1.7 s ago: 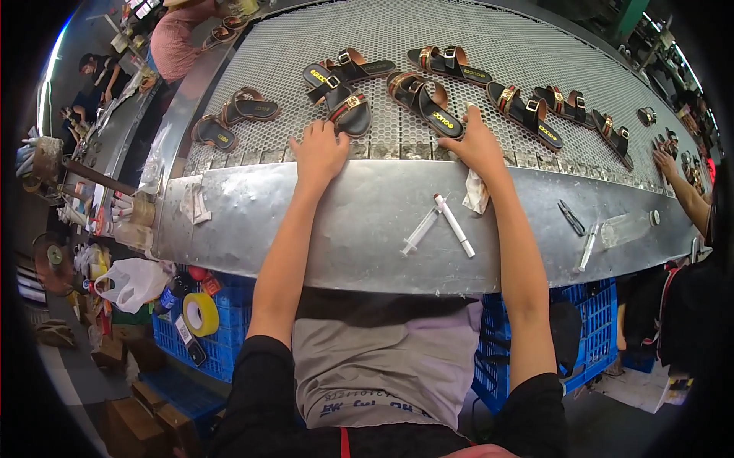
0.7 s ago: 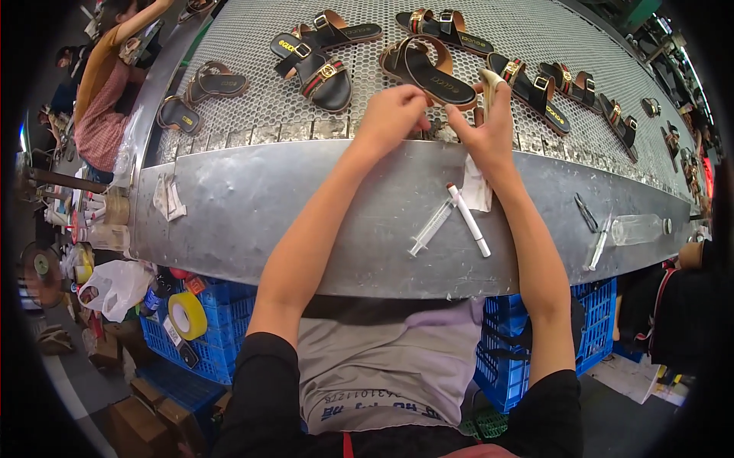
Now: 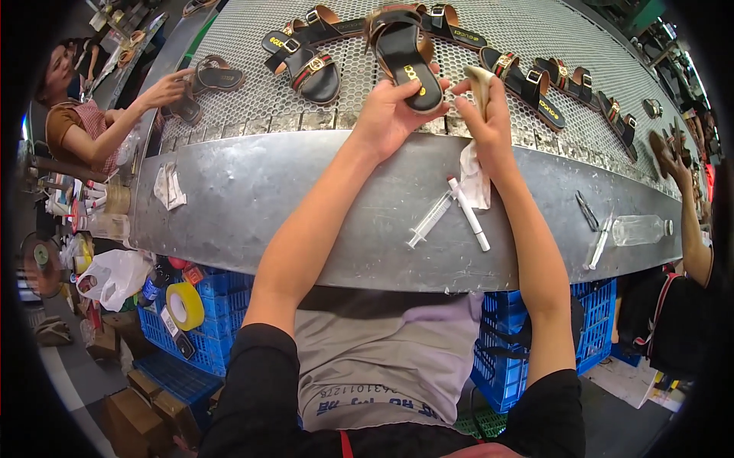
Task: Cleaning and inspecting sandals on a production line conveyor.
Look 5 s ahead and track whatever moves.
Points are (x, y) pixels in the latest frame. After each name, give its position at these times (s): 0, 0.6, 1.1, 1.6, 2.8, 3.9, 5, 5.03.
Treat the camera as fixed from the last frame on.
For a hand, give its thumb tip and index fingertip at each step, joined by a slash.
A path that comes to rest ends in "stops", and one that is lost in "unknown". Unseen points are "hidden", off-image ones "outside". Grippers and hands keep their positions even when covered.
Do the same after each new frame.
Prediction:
black buckle sandal with striped strap: (405, 55) (425, 68) (387, 57) (372, 68) (298, 81) stops
black buckle sandal with striped strap: (524, 87) (524, 87) (524, 87) (501, 81) (477, 63) (418, 86) (412, 73) (411, 74)
stained white wiping cloth: (475, 169) (472, 165) (480, 156) (526, 155) (495, 153) (477, 161) stops
left hand: (420, 79)/(429, 63) (440, 102)/(430, 72) (410, 72)/(392, 52) (363, 72)/(352, 53) (397, 62)/(417, 62) (342, 72)/(348, 55) (352, 45)/(353, 34) (352, 45)/(352, 33)
right hand: (453, 101)/(463, 76) (450, 101)/(455, 78) (476, 92)/(482, 69) (527, 118)/(545, 106) (544, 70)/(550, 79) (480, 102)/(501, 79) (471, 107)/(480, 86) (470, 104)/(480, 86)

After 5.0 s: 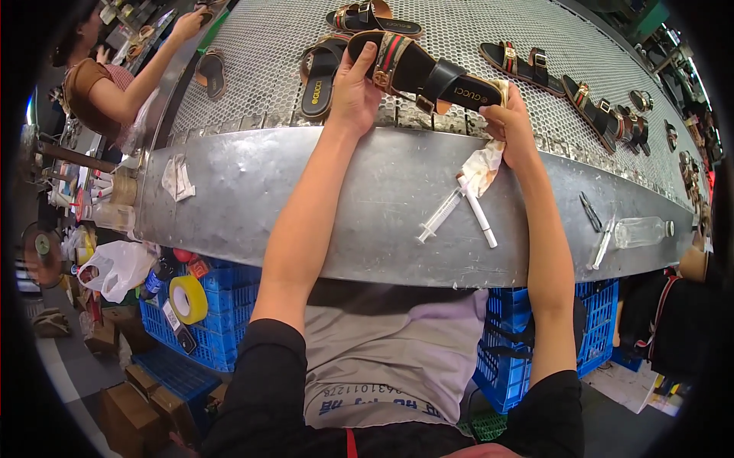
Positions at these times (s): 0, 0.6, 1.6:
black buckle sandal with striped strap: (425, 76) (435, 85) (449, 28)
stained white wiping cloth: (483, 164) (486, 171) (492, 138)
left hand: (370, 45)/(370, 34) (364, 47)/(395, 47) (433, 96)/(425, 104)
right hand: (481, 107)/(491, 90) (483, 96)/(479, 96) (487, 93)/(493, 82)

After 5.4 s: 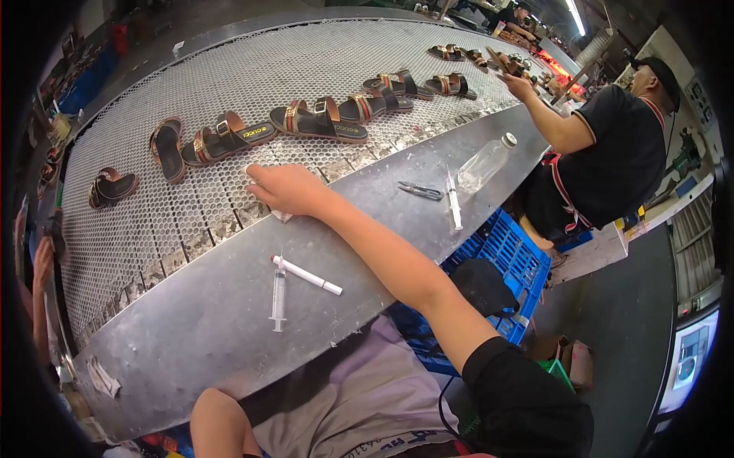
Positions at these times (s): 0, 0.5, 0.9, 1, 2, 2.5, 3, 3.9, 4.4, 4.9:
black buckle sandal with striped strap: (319, 121) (319, 121) (319, 121) (319, 121) (249, 392) (260, 412) (245, 398) (250, 401) (249, 398) (248, 372)
stained white wiping cloth: (280, 213) (287, 210) (328, 176) (340, 166) (323, 298) (320, 341) (343, 372) (332, 386) (412, 385) (438, 359)
right hand: (250, 192)/(256, 179) (257, 188)/(265, 178) (317, 139)/(318, 111) (336, 133)/(344, 106) (319, 360)/(285, 271) (315, 398)/(302, 327) (364, 371)/(329, 379) (368, 380)/(320, 386) (429, 390)/(409, 392) (463, 334)/(437, 334)

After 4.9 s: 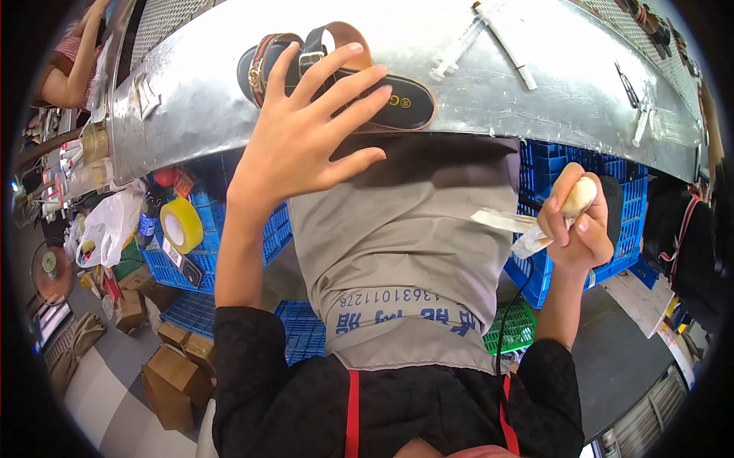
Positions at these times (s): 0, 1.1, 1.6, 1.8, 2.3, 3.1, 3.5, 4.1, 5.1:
black buckle sandal with striped strap: (337, 82) (341, 86) (336, 84) (339, 83) (346, 75) (322, 81) stops
stained white wiping cloth: (545, 223) (706, 146) (658, 160) (656, 161) (681, 202) (669, 175) (679, 168) (462, 129) (434, 137)
left hand: (370, 147)/(385, 94) (252, 86)/(253, 56) (255, 88)/(250, 59) (255, 85)/(250, 56) (273, 78)/(265, 46) (242, 105)/(236, 74) (242, 109)/(242, 77) (338, 94)/(344, 68) (330, 92)/(342, 71)

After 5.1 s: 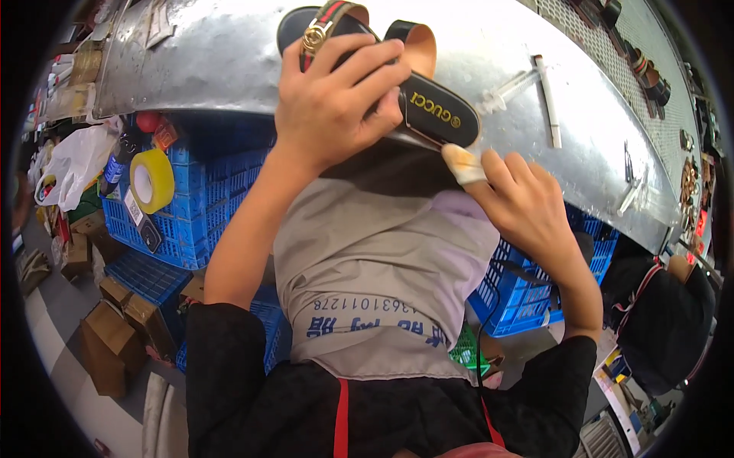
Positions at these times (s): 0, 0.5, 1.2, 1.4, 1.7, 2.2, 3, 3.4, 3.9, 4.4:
stained white wiping cloth: (463, 165) (514, 178) (462, 161) (474, 147) (469, 147) (470, 154) (466, 156) (481, 135) (457, 144) (508, 198)
left hand: (382, 86)/(402, 69) (385, 88)/(398, 71) (389, 88)/(401, 73) (389, 88)/(402, 71) (386, 88)/(398, 73) (387, 87)/(399, 72) (387, 87)/(399, 71) (388, 86)/(400, 69) (388, 89)/(401, 68) (380, 108)/(393, 66)
right hand: (481, 186)/(454, 160) (518, 200)/(513, 167) (460, 200)/(472, 148) (463, 192)/(477, 141) (465, 196)/(471, 148) (464, 196)/(473, 156) (460, 206)/(469, 148) (468, 184)/(481, 140) (447, 183)/(459, 157) (387, 200)/(384, 188)

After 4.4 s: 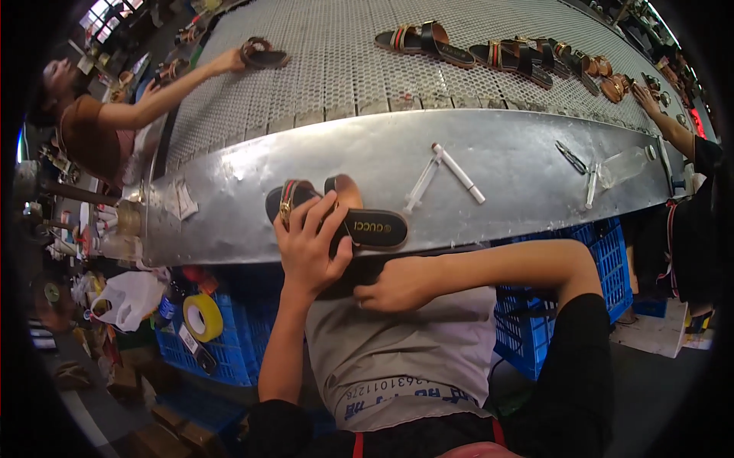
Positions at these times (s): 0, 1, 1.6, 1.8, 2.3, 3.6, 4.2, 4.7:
black buckle sandal with striped strap: (337, 215) (307, 68) (307, 68) (307, 68) (307, 68) (307, 68) hidden hidden
black buckle sandal with striped strap: (512, 61) (512, 61) (512, 61) (512, 61) (512, 61) (486, 56) (403, 187) (367, 201)
stained white wiping cloth: (464, 261) (570, 299) hidden hidden hidden hidden hidden hidden
left hand: (346, 240)/(343, 209) (331, 152)/(342, 112) (490, 271)/(510, 257) (512, 259)/(535, 220) (512, 236)/(543, 203) (481, 62)/(481, 59) (357, 209)/(375, 195) (365, 224)/(369, 205)
right hand: (383, 302)/(379, 294) (568, 309)/(563, 295) (451, 408)/(446, 400) (420, 392)/(415, 383) (356, 381)/(351, 374) (482, 326)/(478, 322) (512, 395)/(506, 392) (613, 339)/(608, 331)

